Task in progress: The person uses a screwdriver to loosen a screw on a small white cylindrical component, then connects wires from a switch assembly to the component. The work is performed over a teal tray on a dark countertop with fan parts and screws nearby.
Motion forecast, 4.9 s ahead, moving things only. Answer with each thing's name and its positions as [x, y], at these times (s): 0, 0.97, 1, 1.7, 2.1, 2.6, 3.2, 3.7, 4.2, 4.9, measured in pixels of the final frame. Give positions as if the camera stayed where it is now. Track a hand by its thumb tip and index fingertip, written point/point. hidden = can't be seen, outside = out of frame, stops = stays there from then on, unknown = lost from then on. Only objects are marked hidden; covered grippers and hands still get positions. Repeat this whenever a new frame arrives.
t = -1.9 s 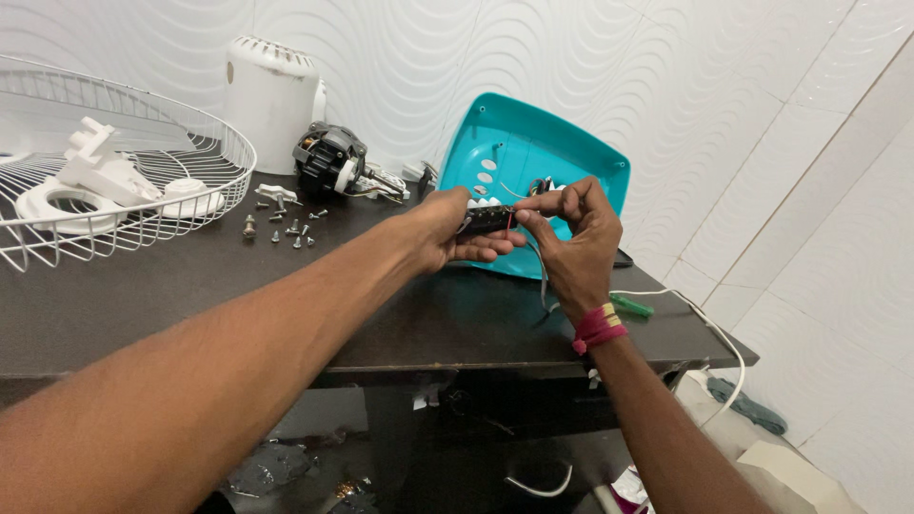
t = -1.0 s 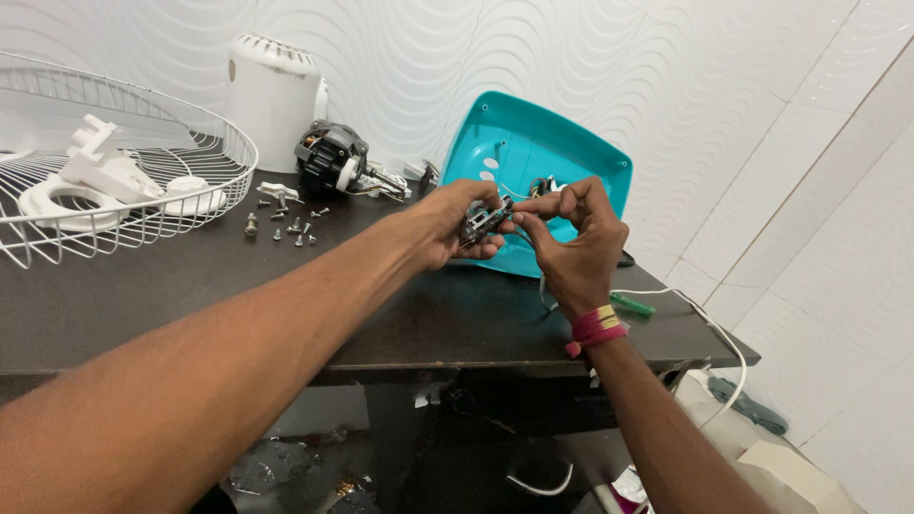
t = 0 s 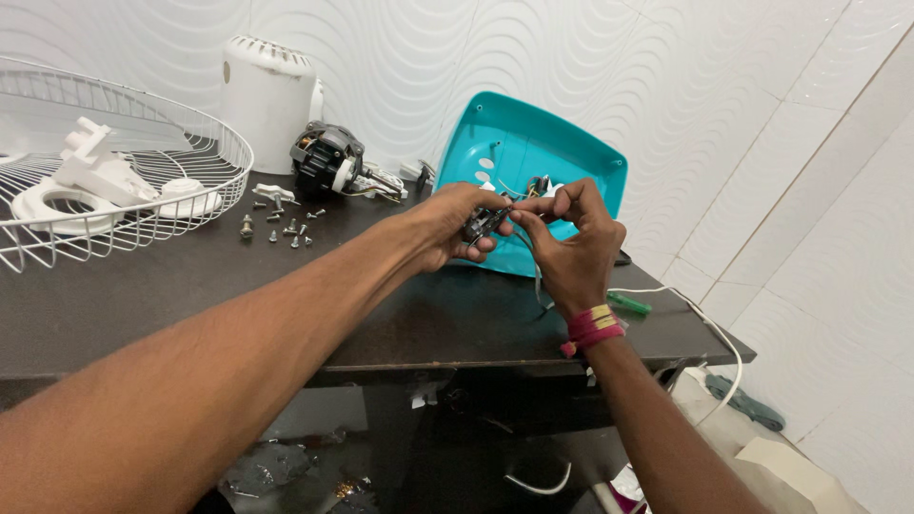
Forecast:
switch assembly with white push buttons: [486, 218] [487, 206] [487, 206] [523, 183] [507, 171] [506, 188] [494, 188] [476, 190] [474, 194] [483, 194]
left hand: [507, 200]/[508, 216] [507, 204]/[495, 204] [507, 204]/[492, 200] [527, 207]/[514, 154] [514, 192]/[500, 162] [513, 186]/[505, 173] [502, 178]/[497, 172] [483, 169]/[480, 171] [475, 159]/[470, 175] [483, 178]/[479, 179]
right hand: [520, 205]/[555, 214] [511, 210]/[521, 203] [510, 209]/[518, 204] [541, 197]/[537, 201] [535, 200]/[549, 181] [524, 195]/[533, 191] [531, 194]/[543, 185] [531, 170]/[529, 162] [517, 185]/[514, 174] [512, 200]/[514, 188]

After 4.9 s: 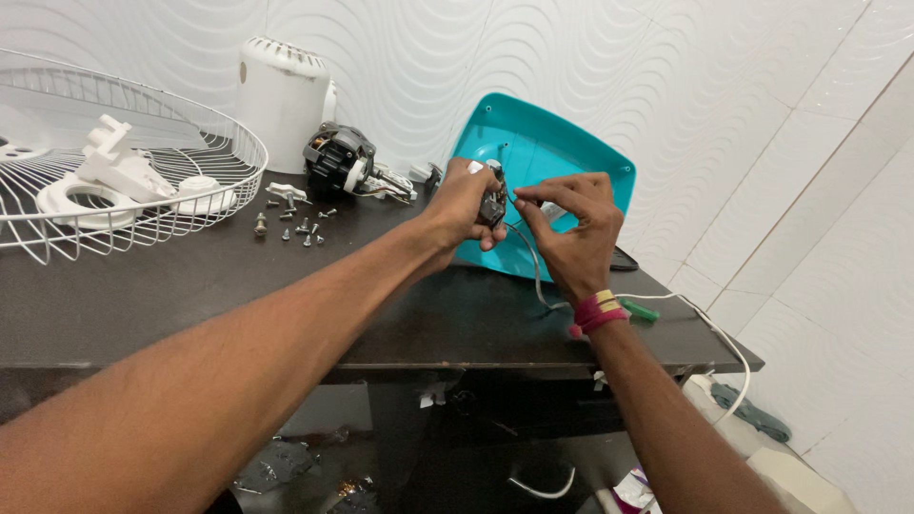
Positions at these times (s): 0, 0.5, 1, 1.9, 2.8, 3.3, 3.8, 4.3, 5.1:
switch assembly with white push buttons: [491, 196] [492, 202] [493, 202] [496, 196] [498, 195] [499, 194] [498, 193] [496, 191] [508, 183]
left hand: [492, 180]/[488, 181] [495, 182]/[500, 198] [490, 183]/[505, 203] [498, 189]/[491, 181] [510, 194]/[492, 175] [508, 204]/[496, 173] [510, 200]/[493, 175] [509, 200]/[489, 177] [520, 197]/[503, 153]

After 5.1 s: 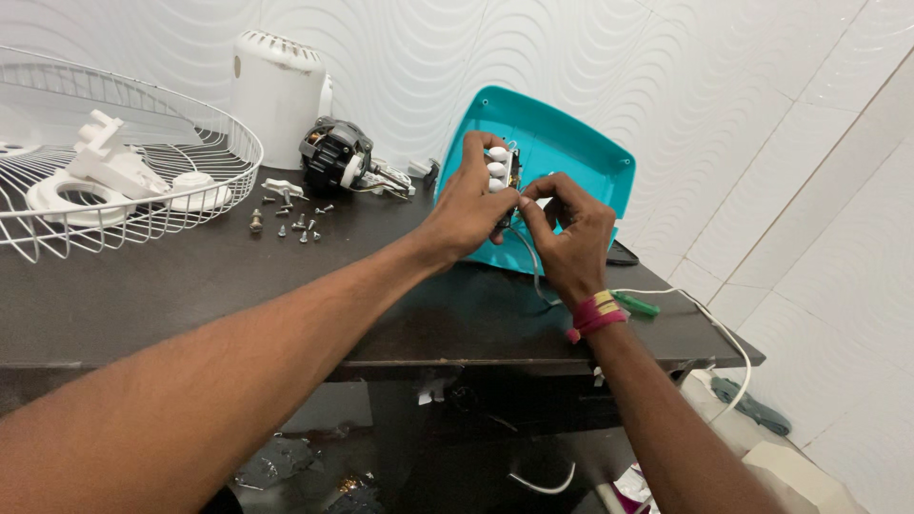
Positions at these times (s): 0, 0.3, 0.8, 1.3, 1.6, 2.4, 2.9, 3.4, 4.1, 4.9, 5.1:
switch assembly with white push buttons: [504, 178] [495, 176] [494, 177] [495, 179] [496, 180] [506, 181] [505, 178] [499, 176] [484, 169] stops
left hand: [516, 192]/[499, 148] [510, 187]/[489, 151] [511, 194]/[488, 153] [512, 188]/[490, 153] [512, 187]/[490, 154] [529, 182]/[505, 146] [525, 162]/[499, 145] [512, 155]/[493, 146] [487, 140]/[475, 140] [493, 144]/[476, 140] [495, 148]/[479, 141]
right hand: [524, 197]/[529, 199] [518, 199]/[539, 188] [515, 198]/[522, 186] [515, 201]/[522, 189] [519, 194]/[524, 193] [528, 188]/[531, 192] [534, 185]/[529, 185] [516, 200]/[529, 190] [543, 211]/[540, 201] [535, 193]/[546, 171] [544, 179]/[537, 167]

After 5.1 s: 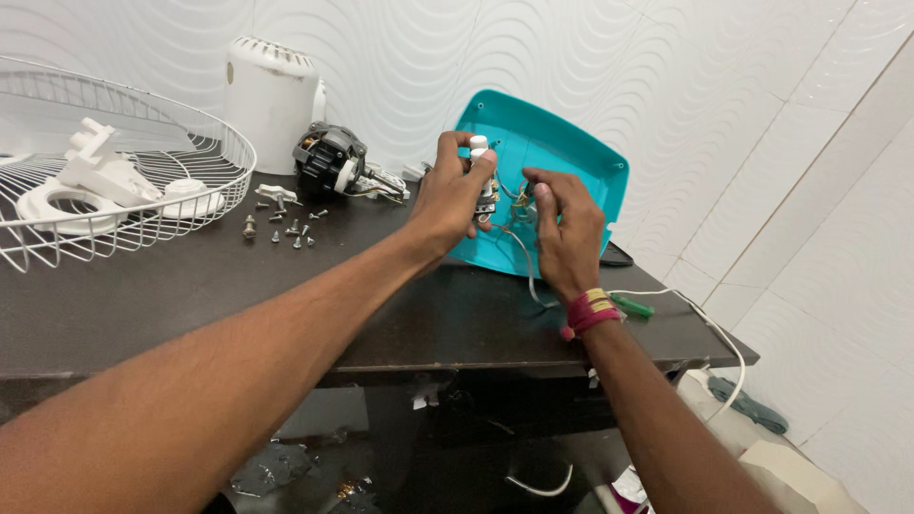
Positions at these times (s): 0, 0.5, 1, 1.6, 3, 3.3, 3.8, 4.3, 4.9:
left hand: [491, 153]/[475, 147] [494, 154]/[477, 146] [486, 146]/[480, 148] [480, 156]/[487, 142] [478, 163]/[487, 144] [478, 165]/[487, 144] [479, 164]/[488, 145] [479, 164]/[486, 145] [508, 190]/[482, 141]
right hand: [540, 183]/[533, 171] [564, 181]/[555, 186] [537, 192]/[538, 188] [534, 193]/[536, 192] [556, 187]/[559, 174] [550, 188]/[554, 190] [538, 190]/[538, 191] [544, 192]/[540, 183] [533, 192]/[541, 194]

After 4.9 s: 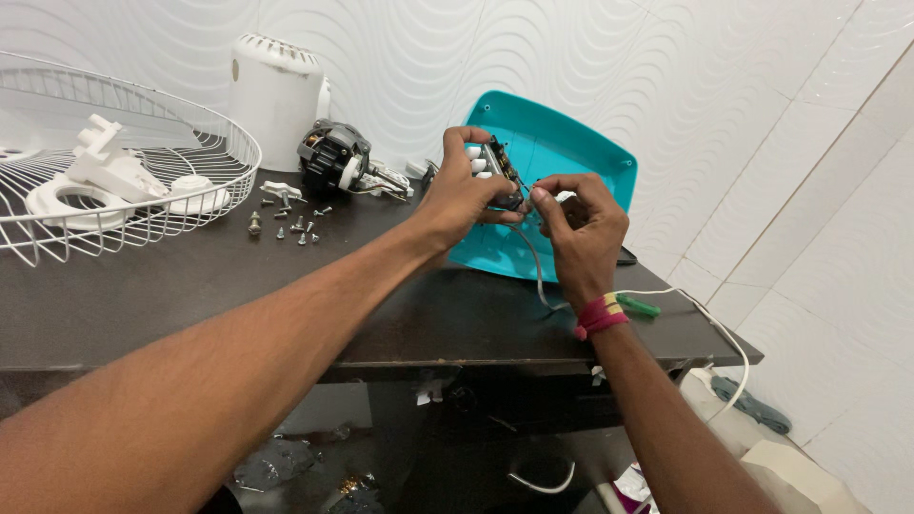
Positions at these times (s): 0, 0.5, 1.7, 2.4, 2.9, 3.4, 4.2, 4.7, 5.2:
right hand: [537, 189]/[545, 191] [535, 192]/[541, 193] [529, 196]/[534, 194] [529, 194]/[532, 198] [527, 199]/[526, 198] [526, 199]/[523, 192] [521, 202]/[526, 197] [524, 197]/[531, 199] [527, 190]/[533, 199]

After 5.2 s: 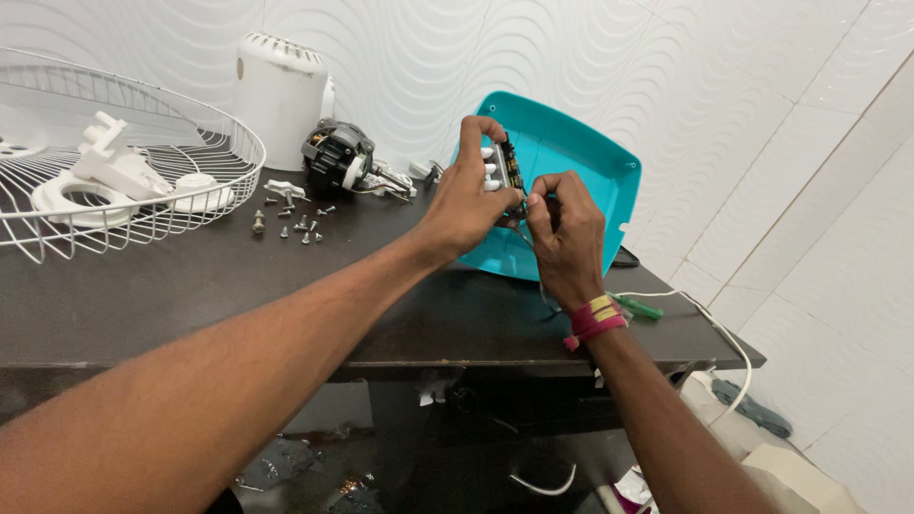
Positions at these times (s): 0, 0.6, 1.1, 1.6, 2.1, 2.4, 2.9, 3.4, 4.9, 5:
left hand: [515, 194]/[499, 137] [516, 197]/[500, 139] [510, 192]/[494, 136] [518, 197]/[504, 140] [511, 193]/[504, 135] [512, 195]/[503, 137] [508, 198]/[499, 139] [509, 197]/[516, 135] [515, 167]/[517, 140] [515, 167]/[516, 142]
right hand: [531, 191]/[536, 199] [531, 192]/[538, 193] [524, 202]/[528, 191] [530, 196]/[531, 201] [540, 205]/[536, 199] [527, 206]/[538, 192] [521, 205]/[527, 197] [515, 208]/[526, 204] [533, 198]/[537, 182] [534, 201]/[533, 182]

